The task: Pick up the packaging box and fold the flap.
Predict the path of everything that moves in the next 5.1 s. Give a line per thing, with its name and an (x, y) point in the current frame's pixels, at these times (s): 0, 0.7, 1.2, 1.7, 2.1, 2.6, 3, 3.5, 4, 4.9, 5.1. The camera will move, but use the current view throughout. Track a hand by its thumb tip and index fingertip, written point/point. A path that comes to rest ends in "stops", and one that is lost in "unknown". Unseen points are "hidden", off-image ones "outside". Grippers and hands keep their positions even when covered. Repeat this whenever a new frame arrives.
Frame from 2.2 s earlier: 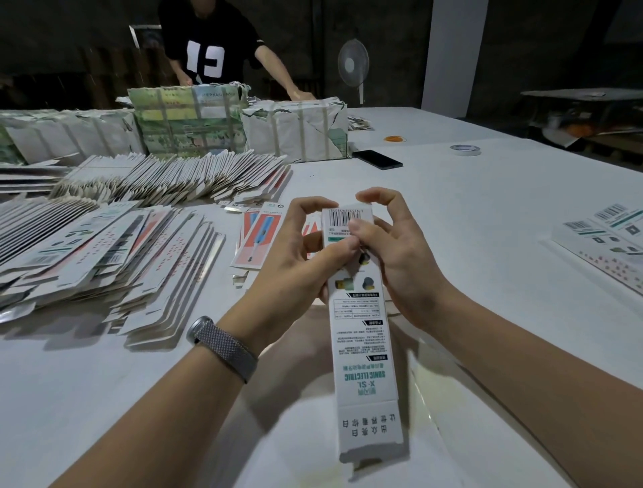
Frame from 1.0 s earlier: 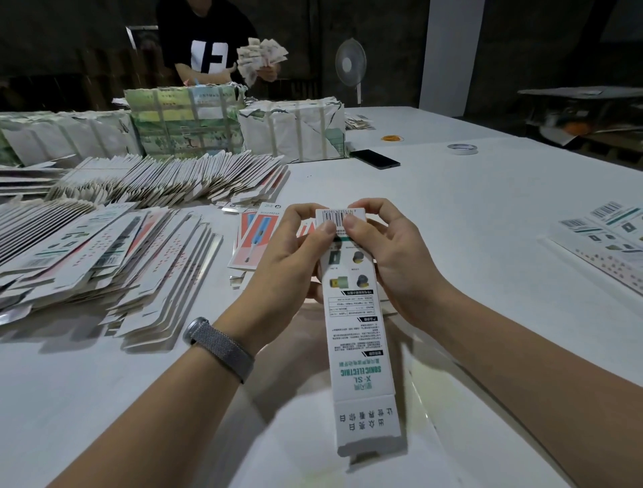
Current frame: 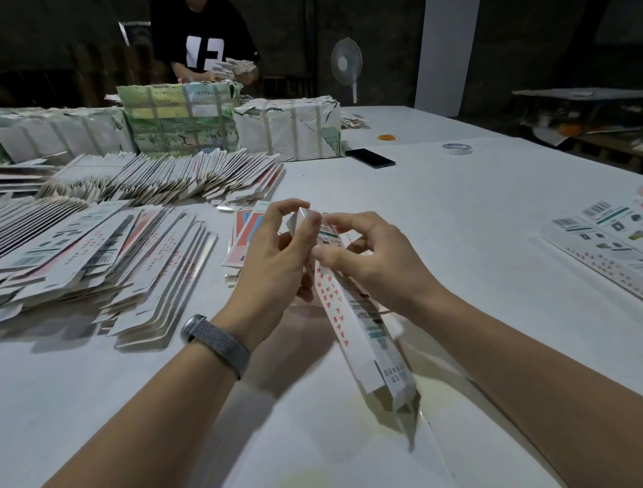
white and pink toothbrush box: (352, 307) (577, 240) (600, 258) stops
white and pink toothbrush box: hidden (338, 254) (338, 254) (338, 254) (338, 254) (353, 241) (319, 216) (304, 219) (315, 248) (331, 245) (332, 245)
left hand: (317, 210)/(313, 205) (321, 246)/(336, 225) (304, 280)/(304, 276) (382, 313)/(375, 279) (360, 290)/(379, 272) (348, 233)/(347, 236) (269, 190)/(280, 187) (349, 224)/(329, 175) (271, 195)/(291, 198) (308, 211)/(330, 214) (309, 211)/(333, 217)
right hand: (320, 246)/(321, 216) (530, 193)/(533, 166) (598, 214)/(587, 201) (342, 217)/(335, 218) (361, 222)/(349, 222) (395, 188)/(372, 196) (341, 236)/(319, 210) (322, 246)/(318, 193) (329, 230)/(324, 211) (320, 241)/(319, 224) (320, 244)/(317, 231)

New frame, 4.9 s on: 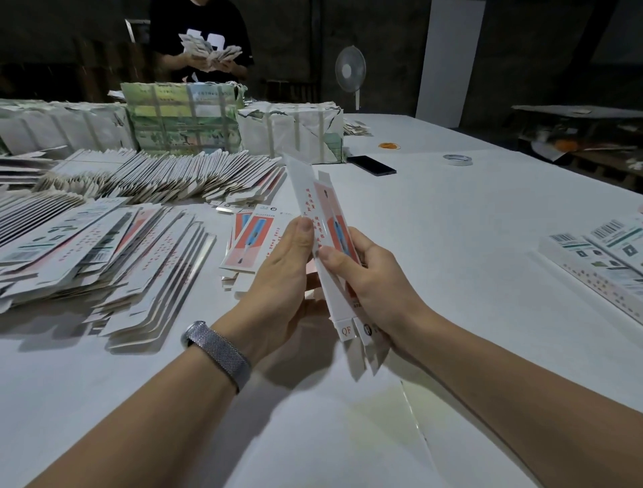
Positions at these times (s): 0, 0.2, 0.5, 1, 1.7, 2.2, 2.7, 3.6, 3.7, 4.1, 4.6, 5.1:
white and pink toothbrush box: (330, 252) (331, 251) (333, 255) (336, 253) (326, 244) (322, 256) (322, 259) (321, 256) (319, 257) (349, 279) (352, 307) (358, 322)
left hand: (309, 218)/(331, 221) (310, 217)/(333, 224) (314, 222)/(341, 246) (317, 223)/(334, 238) (302, 210)/(328, 224) (333, 221)/(315, 217) (310, 222)/(320, 229) (311, 212)/(330, 209) (308, 215)/(328, 215) (341, 236)/(360, 246) (327, 223)/(320, 212) (318, 224)/(333, 218)
right hand: (320, 248)/(319, 230) (320, 251)/(317, 238) (309, 257)/(315, 248) (313, 259)/(311, 247) (316, 257)/(310, 234) (308, 268)/(331, 204) (334, 236)/(328, 205) (323, 238)/(330, 186) (320, 238)/(327, 190) (357, 198)/(363, 171) (360, 217)/(342, 202) (354, 217)/(339, 208)

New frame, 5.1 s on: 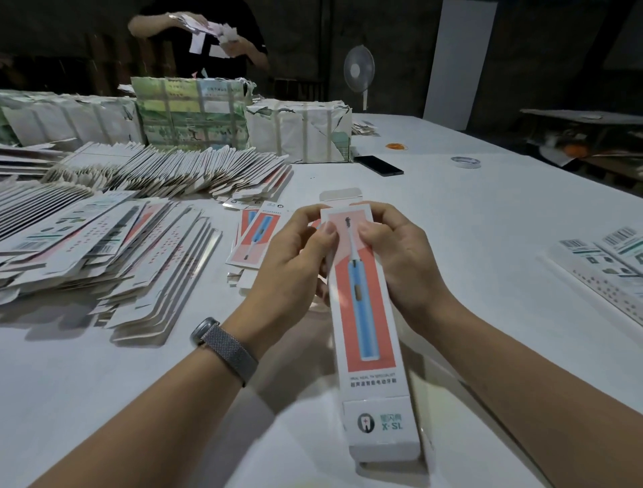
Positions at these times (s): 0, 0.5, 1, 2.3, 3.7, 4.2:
white and pink toothbrush box: (363, 322) (366, 325) (362, 325) (360, 343) (345, 338) (345, 329)
left hand: (326, 222)/(342, 216) (332, 225)/(336, 216) (330, 224)/(340, 219) (356, 235)/(361, 224) (340, 229)/(344, 216) (327, 220)/(332, 210)
right hand: (364, 216)/(348, 206) (358, 221)/(361, 192) (354, 223)/(342, 215) (356, 227)/(357, 236) (361, 212)/(346, 228) (348, 223)/(355, 209)

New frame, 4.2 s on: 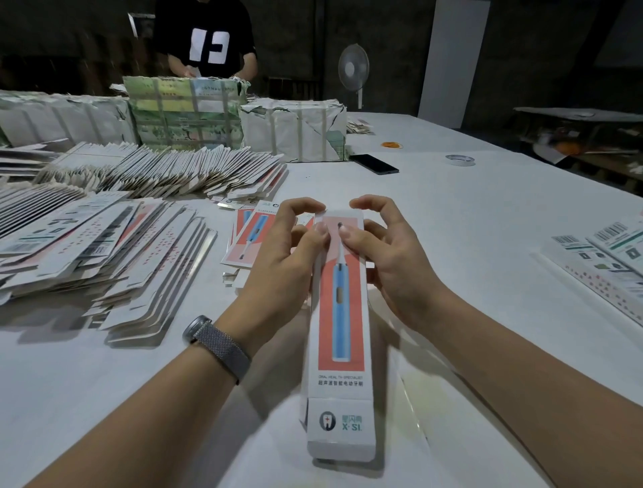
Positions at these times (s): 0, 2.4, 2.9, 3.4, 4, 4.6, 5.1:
white and pink toothbrush box: (341, 327) outside outside hidden hidden hidden hidden
white and pink toothbrush box: (322, 239) (322, 239) (322, 239) (322, 239) (335, 243) (358, 239) (331, 267)
left hand: (322, 219)/(327, 209) (320, 242)/(321, 221) (336, 262)/(344, 256) (323, 262)/(314, 238) (322, 252)/(308, 250) (354, 243)/(353, 230) (313, 232)/(307, 207)
right hand: (343, 222)/(350, 208) outside (497, 210)/(480, 202) (329, 250)/(321, 249) (362, 231)/(351, 236) (362, 241)/(358, 216) (341, 219)/(337, 214)

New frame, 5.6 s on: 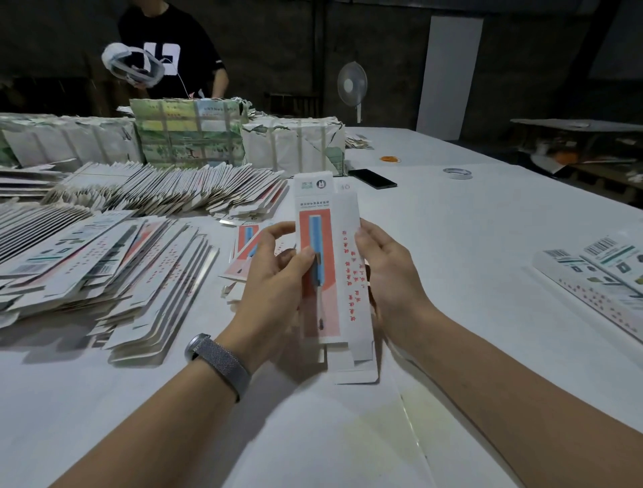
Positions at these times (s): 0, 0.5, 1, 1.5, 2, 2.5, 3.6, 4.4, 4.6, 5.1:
white and pink toothbrush box: (334, 274) (323, 277) (324, 280) (332, 280) (334, 290) (344, 303) (313, 298) (332, 323) (335, 326) (344, 333)
left hand: (309, 244)/(303, 229) (288, 226)/(322, 224) (294, 232)/(324, 235) (309, 238)/(329, 244) (316, 236)/(335, 244) (332, 232)/(347, 250) (301, 233)/(316, 206) (308, 250)/(319, 220) (306, 254)/(319, 225) (318, 254)/(330, 231)
right hand: (357, 226)/(336, 222) (315, 244)/(317, 218) (315, 255)/(317, 227) (340, 235)/(315, 240) (349, 234)/(341, 201) (330, 243)/(302, 246) (330, 246)/(328, 210) (338, 262)/(327, 223) (340, 248)/(328, 228) (352, 238)/(344, 237)

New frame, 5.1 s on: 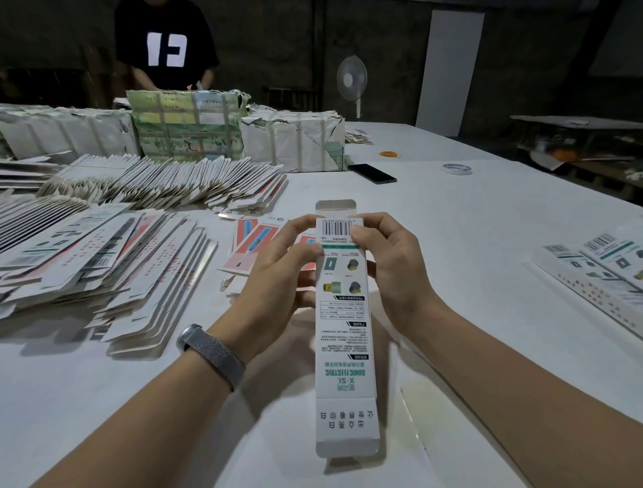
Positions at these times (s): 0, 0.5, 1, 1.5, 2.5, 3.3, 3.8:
white and pink toothbrush box: (344, 327) (343, 327) (342, 329) (342, 330) (357, 342) (353, 349) (352, 350)
left hand: (318, 246)/(330, 224) (323, 238)/(318, 212) (318, 241)/(326, 221) (316, 241)/(325, 221) (332, 249)/(342, 228) (337, 254)/(349, 235) (341, 257)/(348, 236)
right hand: (353, 231)/(344, 230) (351, 228)/(351, 211) (350, 229)/(344, 219) (347, 228)/(335, 225) (346, 231)/(347, 234) (344, 239)/(346, 249) (344, 237)/(350, 249)

